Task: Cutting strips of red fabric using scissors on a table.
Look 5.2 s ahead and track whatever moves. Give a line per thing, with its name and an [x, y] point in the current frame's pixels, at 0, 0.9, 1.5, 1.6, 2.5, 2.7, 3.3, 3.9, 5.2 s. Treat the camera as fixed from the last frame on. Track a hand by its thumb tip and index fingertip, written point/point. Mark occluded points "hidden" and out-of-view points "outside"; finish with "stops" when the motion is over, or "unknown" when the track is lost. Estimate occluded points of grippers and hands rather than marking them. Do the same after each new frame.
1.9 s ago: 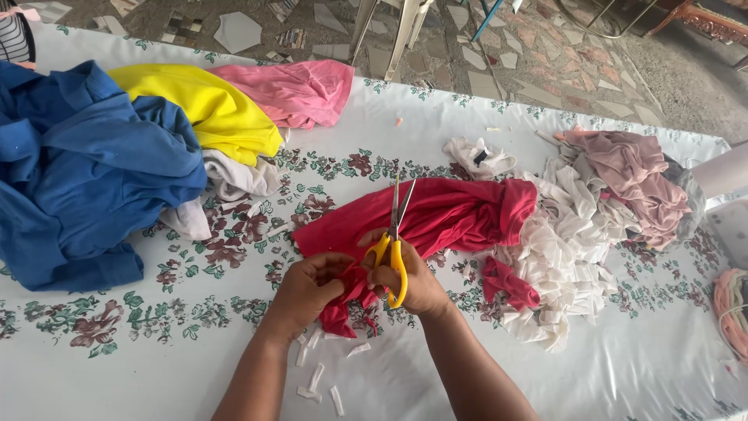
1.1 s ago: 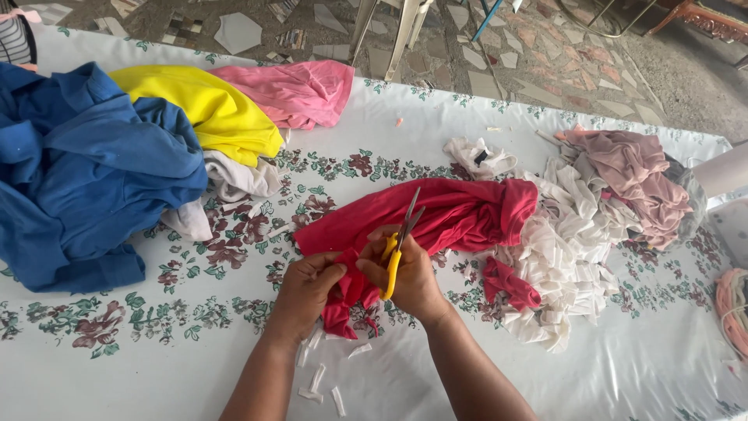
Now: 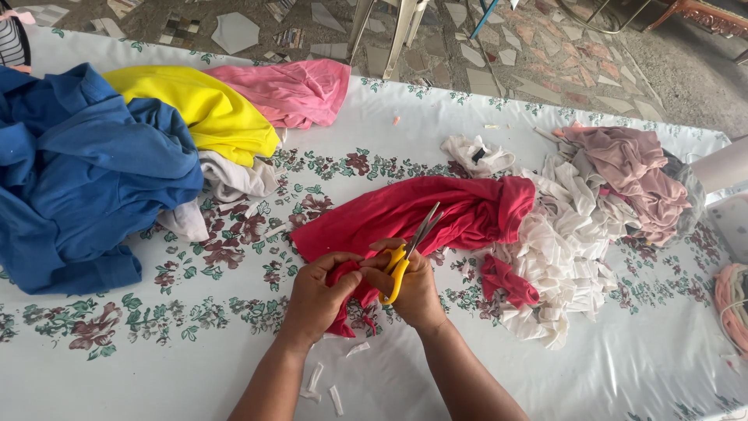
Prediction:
yellow-handled scissors: [404, 257] [409, 271] [407, 266] [407, 266] [409, 261] [408, 261] [376, 300] stops
red fabric strip: [348, 295] [351, 289] [352, 304] [350, 309] [345, 305] [346, 307] [331, 305] [332, 305] [331, 314]
left hand: [359, 281]/[362, 265] [357, 283]/[354, 275] [366, 294]/[365, 270] [364, 297]/[367, 273] [355, 286]/[357, 275] [357, 292]/[358, 275] [334, 273]/[317, 240] [336, 277]/[318, 242] [339, 287]/[342, 272]
right hand: [364, 273]/[372, 250] [368, 283]/[378, 253] [371, 290]/[376, 265] [372, 287]/[379, 266] [371, 279]/[376, 253] [372, 281]/[377, 250] [368, 335]/[354, 297] [371, 333]/[359, 296] [371, 338]/[364, 314]

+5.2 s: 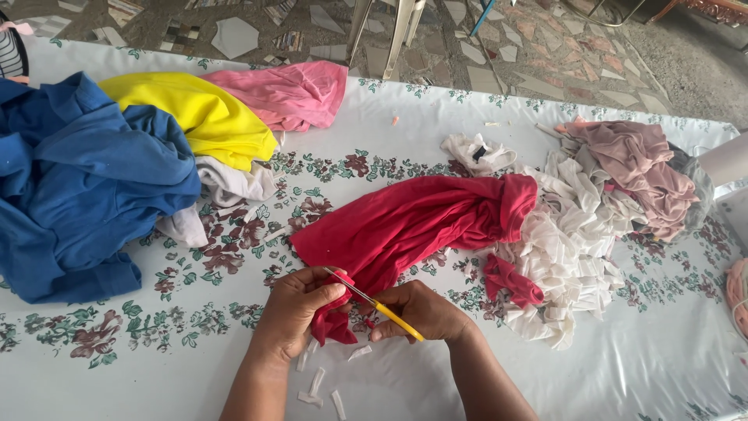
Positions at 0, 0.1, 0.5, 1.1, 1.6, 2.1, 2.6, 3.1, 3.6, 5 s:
yellow-handled scissors: [376, 304] [376, 303] [375, 304] [371, 289] [376, 280] [395, 278] [449, 260] [404, 291] [407, 277] [416, 263]
red fabric strip: [331, 318] [331, 318] [332, 320] [320, 306] [345, 319] [350, 296] [375, 273] [351, 292] [292, 310] [359, 293]
left hand: [338, 291]/[341, 276] [336, 290]/[339, 272] [343, 295]/[344, 280] [297, 258]/[289, 235] [335, 312]/[337, 312] [334, 275]/[337, 268] [350, 315]/[352, 316] [345, 282]/[347, 272] [364, 294]/[365, 273] [337, 286]/[342, 256]
right hand: [371, 342]/[364, 318] [371, 339]/[367, 321] [368, 342]/[358, 314] [360, 317]/[367, 303] [362, 308]/[367, 291] [366, 305]/[374, 262] [411, 265]/[432, 254] [378, 310]/[380, 280] [373, 285]/[391, 267] [385, 283]/[386, 264]

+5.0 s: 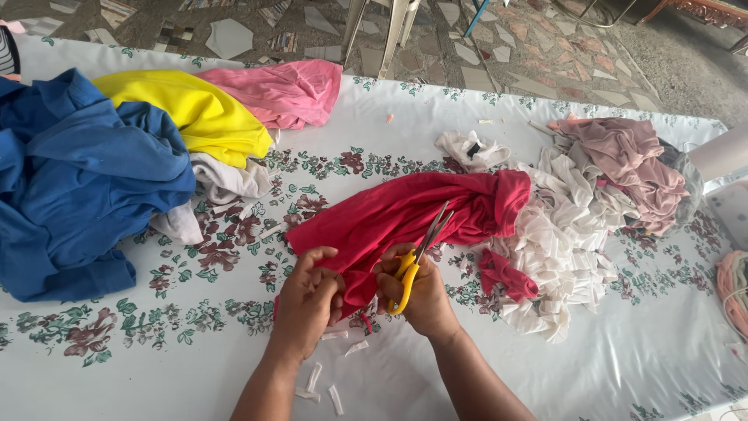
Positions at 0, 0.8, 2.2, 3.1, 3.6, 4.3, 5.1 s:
yellow-handled scissors: [413, 261] [413, 263] [393, 286] [410, 271] [384, 309] stops
red fabric strip: [356, 291] [357, 294] [344, 300] [348, 290] [347, 279] [344, 284] [332, 280]
left hand: [335, 284]/[339, 254] [335, 295]/[354, 279] [363, 311]/[370, 255] [365, 294]/[369, 291] [344, 274]/[353, 275] [347, 278]/[358, 280] [349, 285]/[353, 282]
right hand: [383, 280]/[383, 261] [385, 278]/[386, 253] [364, 304]/[367, 285] [375, 282]/[384, 271] [366, 344]/[358, 302] [373, 344]/[359, 310] [371, 350]/[362, 316]

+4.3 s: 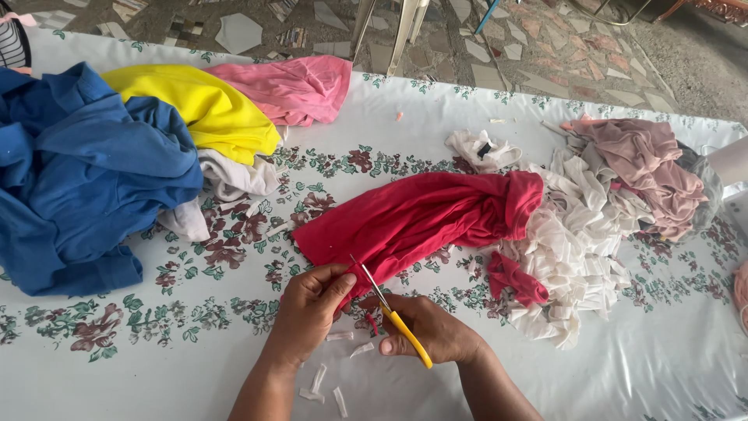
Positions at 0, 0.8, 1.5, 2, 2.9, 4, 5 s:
yellow-handled scissors: [390, 313] [390, 316] [392, 313] [389, 312] [385, 313] [382, 317] [412, 281]
red fabric strip: [348, 288] [336, 283] [338, 287] [337, 296] [336, 305] [340, 309] [346, 312]
left hand: [351, 281]/[363, 283] [353, 288]/[357, 285] [351, 293]/[356, 291] [344, 285]/[357, 286] [343, 285]/[355, 295] [344, 291]/[357, 304] [265, 247]/[279, 243]
right hand: [377, 350]/[363, 313] [375, 355]/[366, 319] [381, 348]/[385, 323] [380, 351]/[376, 325] [373, 346]/[379, 333] [366, 356]/[370, 331] [398, 315]/[383, 288]

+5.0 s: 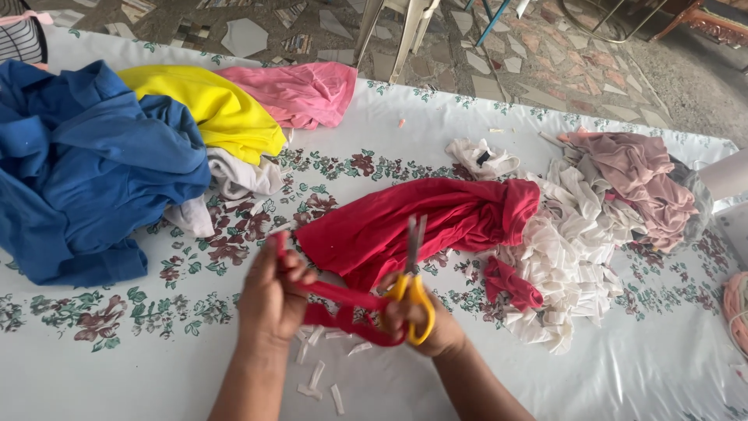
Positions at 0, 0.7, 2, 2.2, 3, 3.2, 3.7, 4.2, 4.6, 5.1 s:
yellow-handled scissors: [410, 281] [466, 258] [380, 292] [404, 308] [411, 284] [410, 286] [459, 281] [426, 303] [444, 300] [432, 338]
red fabric strip: [346, 306] [345, 266] [565, 275] [579, 286] stops
large red garment: [418, 218] [418, 218] [418, 218] [418, 218] [445, 231] [443, 226] [434, 217] [424, 230] [422, 227] [421, 220]
left hand: [269, 242]/[283, 238] [247, 269]/[253, 269] [529, 272]/[520, 272] [505, 240]/[506, 253] [342, 220]/[341, 217] [343, 181]/[339, 175] [360, 264]/[378, 304] [356, 254]/[372, 243] [389, 307]/[390, 287] [380, 280]/[364, 240]
right hand: [396, 313]/[381, 287] [449, 263]/[455, 260] [421, 296]/[419, 293] [417, 304]/[415, 300] [409, 290]/[411, 260] [408, 294]/[406, 270] [428, 288]/[436, 264] [411, 326]/[407, 303] [421, 325]/[416, 296] [432, 352]/[420, 363]

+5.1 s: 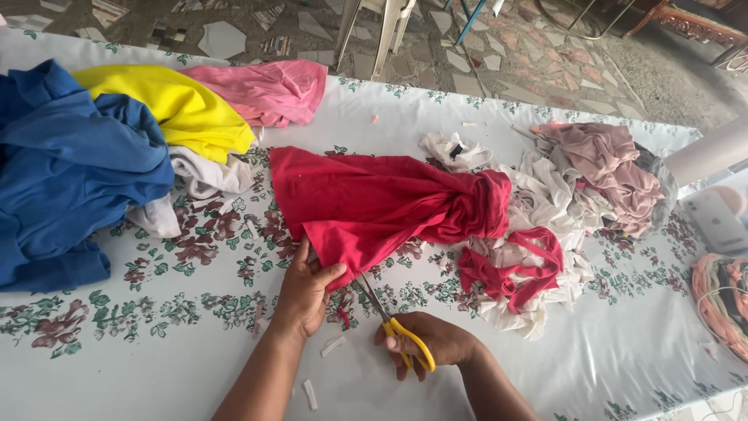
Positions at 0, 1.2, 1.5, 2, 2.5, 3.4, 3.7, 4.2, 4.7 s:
yellow-handled scissors: [390, 323] [374, 306] stops
left hand: [340, 268]/[324, 229] [341, 274]/[337, 245] [342, 272]/[337, 249] [346, 277]/[339, 245] [346, 279]/[333, 245] [345, 278]/[334, 249] [346, 277]/[335, 247] [355, 285]/[350, 260] [348, 279]/[348, 258]
right hand: [388, 336]/[381, 349] [361, 327]/[373, 336] [363, 327]/[375, 336] [362, 331]/[373, 338] [363, 331]/[381, 338] [364, 329]/[385, 335] [362, 331]/[385, 336] [367, 329]/[392, 333] [365, 328]/[386, 337]

